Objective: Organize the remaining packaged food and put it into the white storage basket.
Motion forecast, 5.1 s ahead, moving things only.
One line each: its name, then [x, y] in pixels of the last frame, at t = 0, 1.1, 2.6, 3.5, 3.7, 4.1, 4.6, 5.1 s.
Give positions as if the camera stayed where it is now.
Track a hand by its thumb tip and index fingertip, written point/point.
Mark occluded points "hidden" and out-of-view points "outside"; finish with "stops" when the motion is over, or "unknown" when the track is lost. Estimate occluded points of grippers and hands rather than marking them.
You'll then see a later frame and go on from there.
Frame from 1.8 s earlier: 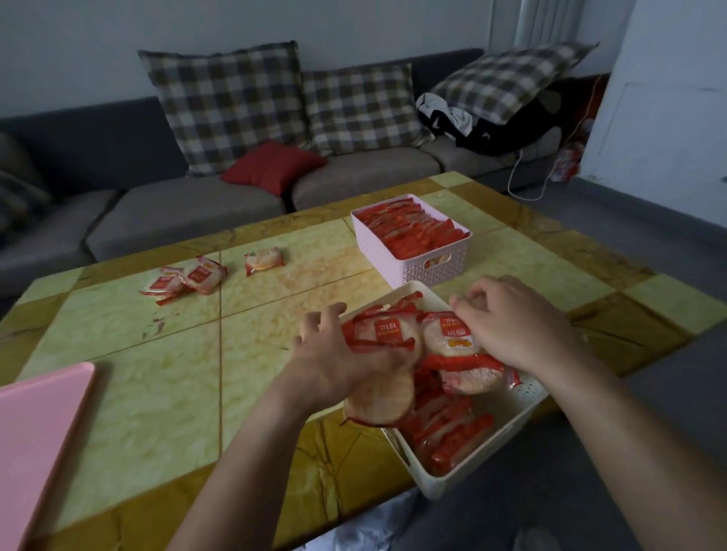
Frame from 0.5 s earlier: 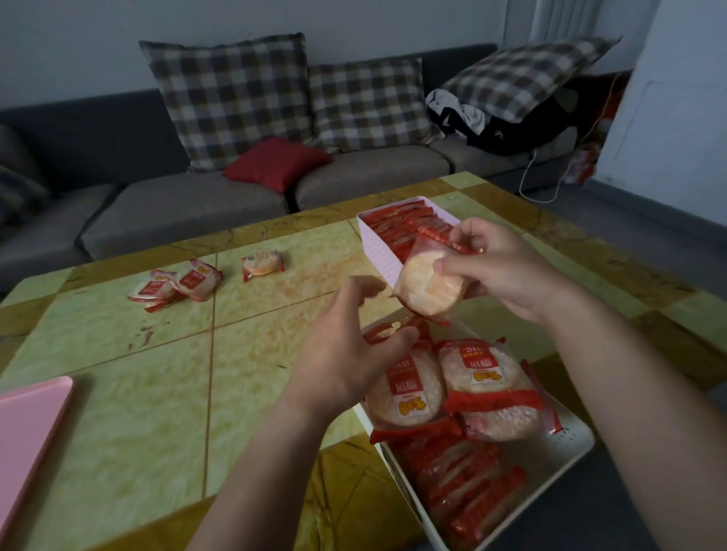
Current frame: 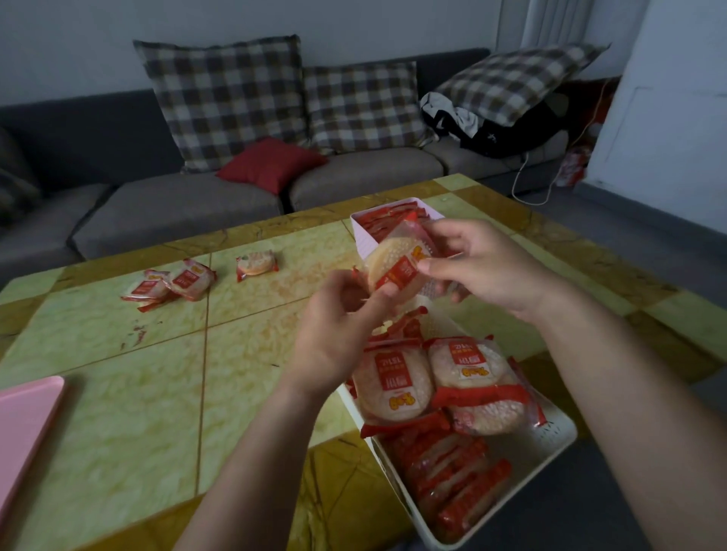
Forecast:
rice cracker packet: [399, 264] [390, 303] [345, 313] [380, 323] [380, 324] [354, 316] [356, 306] [494, 325]
rice cracker packet: [393, 381] [393, 381] [423, 354] hidden hidden hidden hidden hidden
rice cracker packet: [468, 366] [468, 366] [468, 366] [472, 393] [467, 398] [468, 377] [400, 412] [413, 409]
rice cracker packet: [488, 414] [488, 414] [488, 414] [488, 414] [485, 418] [479, 401] [440, 454] [447, 452]
left hand: [395, 285]/[377, 283] [383, 302]/[357, 273] [350, 319]/[323, 286] [387, 326]/[359, 290] [390, 329]/[362, 294] [364, 312]/[324, 286] [366, 302]/[318, 273] [401, 304]/[431, 305]
right hand: [418, 265]/[407, 240] [379, 293]/[382, 259] [431, 348]/[422, 335] [519, 393]/[452, 370] [534, 448]/[454, 375] [488, 409]/[451, 361] [452, 450]/[410, 382] [500, 304]/[497, 286]

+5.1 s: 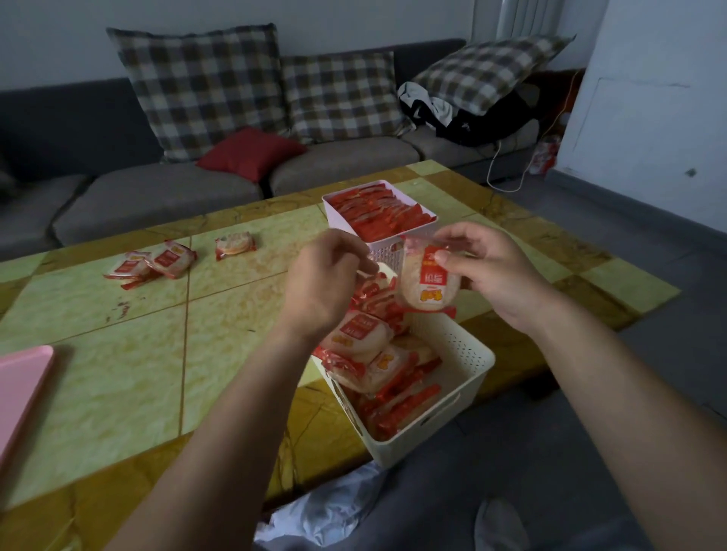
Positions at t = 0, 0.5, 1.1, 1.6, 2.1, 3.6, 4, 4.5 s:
rice cracker packet: [429, 276] [499, 270] [502, 262] [485, 272] [433, 320] [437, 358] [457, 375] [457, 375]
rice cracker packet: hidden hidden [424, 328] [405, 320] hidden hidden hidden hidden
rice cracker packet: [379, 369] [379, 369] [379, 369] [379, 369] [379, 369] [359, 345] [402, 304] [440, 355]
left hand: [350, 259]/[374, 258] [430, 381]/[418, 353] [423, 338]/[404, 324] [392, 300]/[386, 294] [388, 278]/[385, 285] [374, 350]/[368, 310] [402, 287]/[373, 282] [413, 350]/[403, 331]
right hand: [435, 259]/[430, 242] [493, 235]/[497, 240] [496, 229]/[500, 234] [475, 241]/[471, 229] [425, 306]/[403, 291] [420, 339]/[407, 325] [432, 275]/[416, 276] [440, 361]/[426, 340]

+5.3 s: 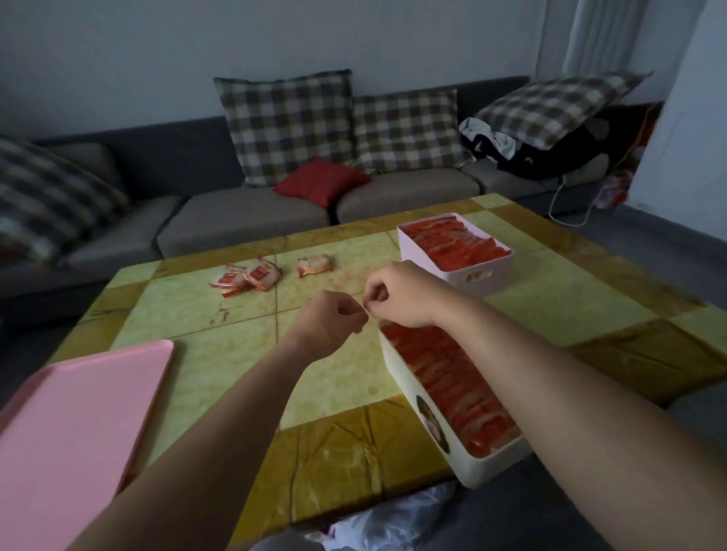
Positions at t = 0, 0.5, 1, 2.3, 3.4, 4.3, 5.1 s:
rice cracker packet: [315, 266] [311, 267] [305, 281] [478, 326] [570, 330] [517, 362] hidden
rice cracker packet: [262, 274] [271, 270] [270, 283] [449, 337] [450, 341] [450, 341] [516, 340]
rice cracker packet: [229, 279] [228, 275] [248, 301] hidden hidden hidden hidden
left hand: [362, 317]/[363, 326] [270, 271]/[248, 266] [269, 277]/[242, 278] [455, 326]/[433, 311] [565, 386]/[524, 372] [523, 361]/[516, 358] [534, 387]/[518, 286]
right hand: [369, 306]/[364, 310] [313, 282]/[312, 259] [282, 271]/[309, 267] [468, 342]/[475, 309] [591, 334]/[584, 302] [556, 385]/[556, 386] [508, 334]/[497, 296]

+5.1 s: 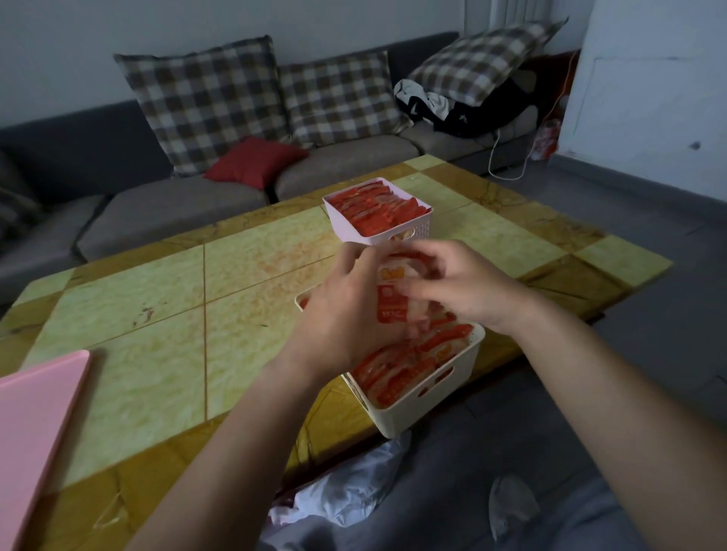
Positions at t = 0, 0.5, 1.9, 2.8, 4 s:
rice cracker packet: [400, 290] [462, 317] [445, 311] hidden hidden
rice cracker packet: hidden hidden hidden [358, 282] [430, 281]
left hand: [419, 332]/[397, 237] [434, 331]/[434, 320] [436, 315]/[423, 315] [359, 299]/[339, 263] [421, 322]/[401, 323]
right hand: [394, 285]/[383, 250] [469, 313]/[459, 293] [442, 332]/[437, 312] [366, 297]/[360, 246] [441, 278]/[429, 246]

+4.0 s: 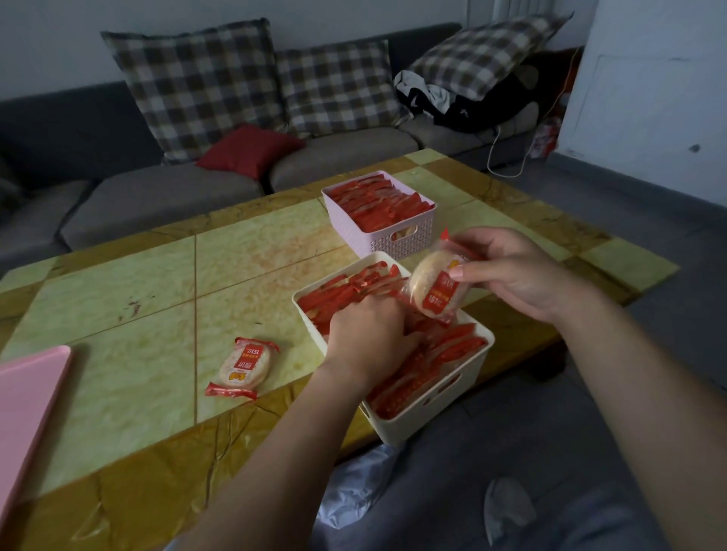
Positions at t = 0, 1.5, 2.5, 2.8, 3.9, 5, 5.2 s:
rice cracker packet: [243, 367] [243, 367] [373, 303] [385, 305] [366, 365] hidden hidden
left hand: [426, 326]/[405, 326] [368, 305]/[374, 307] [310, 302]/[310, 292] [385, 353]/[374, 353] [359, 348]/[364, 350] [365, 362]/[371, 363] [378, 383]/[372, 368]
right hand: [451, 280]/[438, 246] [378, 308]/[385, 315] [369, 265]/[379, 249] [381, 318]/[378, 277] [371, 362]/[350, 348] [366, 380]/[368, 372] [373, 384]/[374, 375]

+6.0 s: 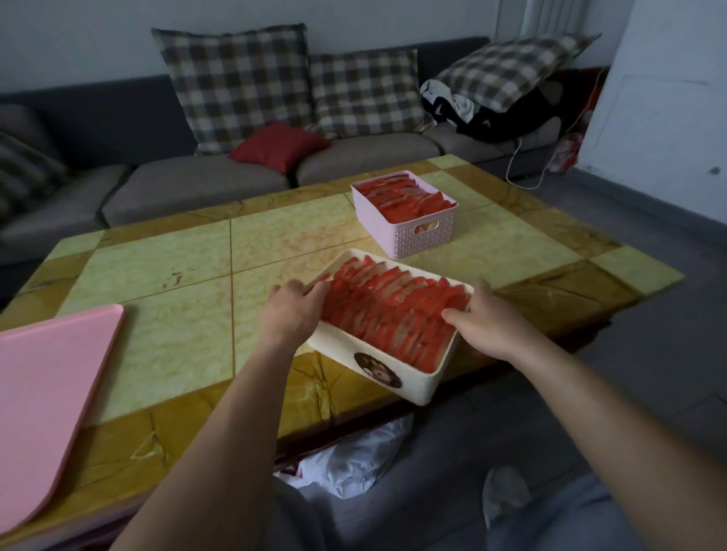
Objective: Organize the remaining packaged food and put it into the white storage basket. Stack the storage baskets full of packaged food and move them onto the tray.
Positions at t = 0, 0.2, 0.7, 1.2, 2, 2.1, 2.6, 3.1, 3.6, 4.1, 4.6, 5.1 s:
white storage basket: [386, 324] [365, 315] [177, 301] [1, 369] [28, 336] stops
pink storage basket: [403, 211] [403, 211] [403, 211] [403, 211] [403, 211] [403, 211] [404, 219] [403, 227] [364, 262] [235, 305] [36, 413] [54, 411]
left hand: [328, 279]/[309, 296] [300, 293]/[296, 319] [72, 299]/[72, 310] outside [48, 297]/[24, 278] [115, 283]/[94, 263] [345, 237]/[326, 226] [391, 214]/[372, 209] [303, 232]/[284, 233] [48, 296]/[65, 308] outside outside
right hand: [444, 307]/[466, 291] [413, 302]/[417, 304] [223, 284]/[231, 284] [19, 335]/[33, 340] [170, 282]/[170, 284] [207, 268]/[212, 273] [420, 207]/[415, 216] [421, 210]/[440, 222] [417, 240]/[411, 241] [270, 284]/[260, 283] [9, 412]/outside [19, 405]/[30, 409]

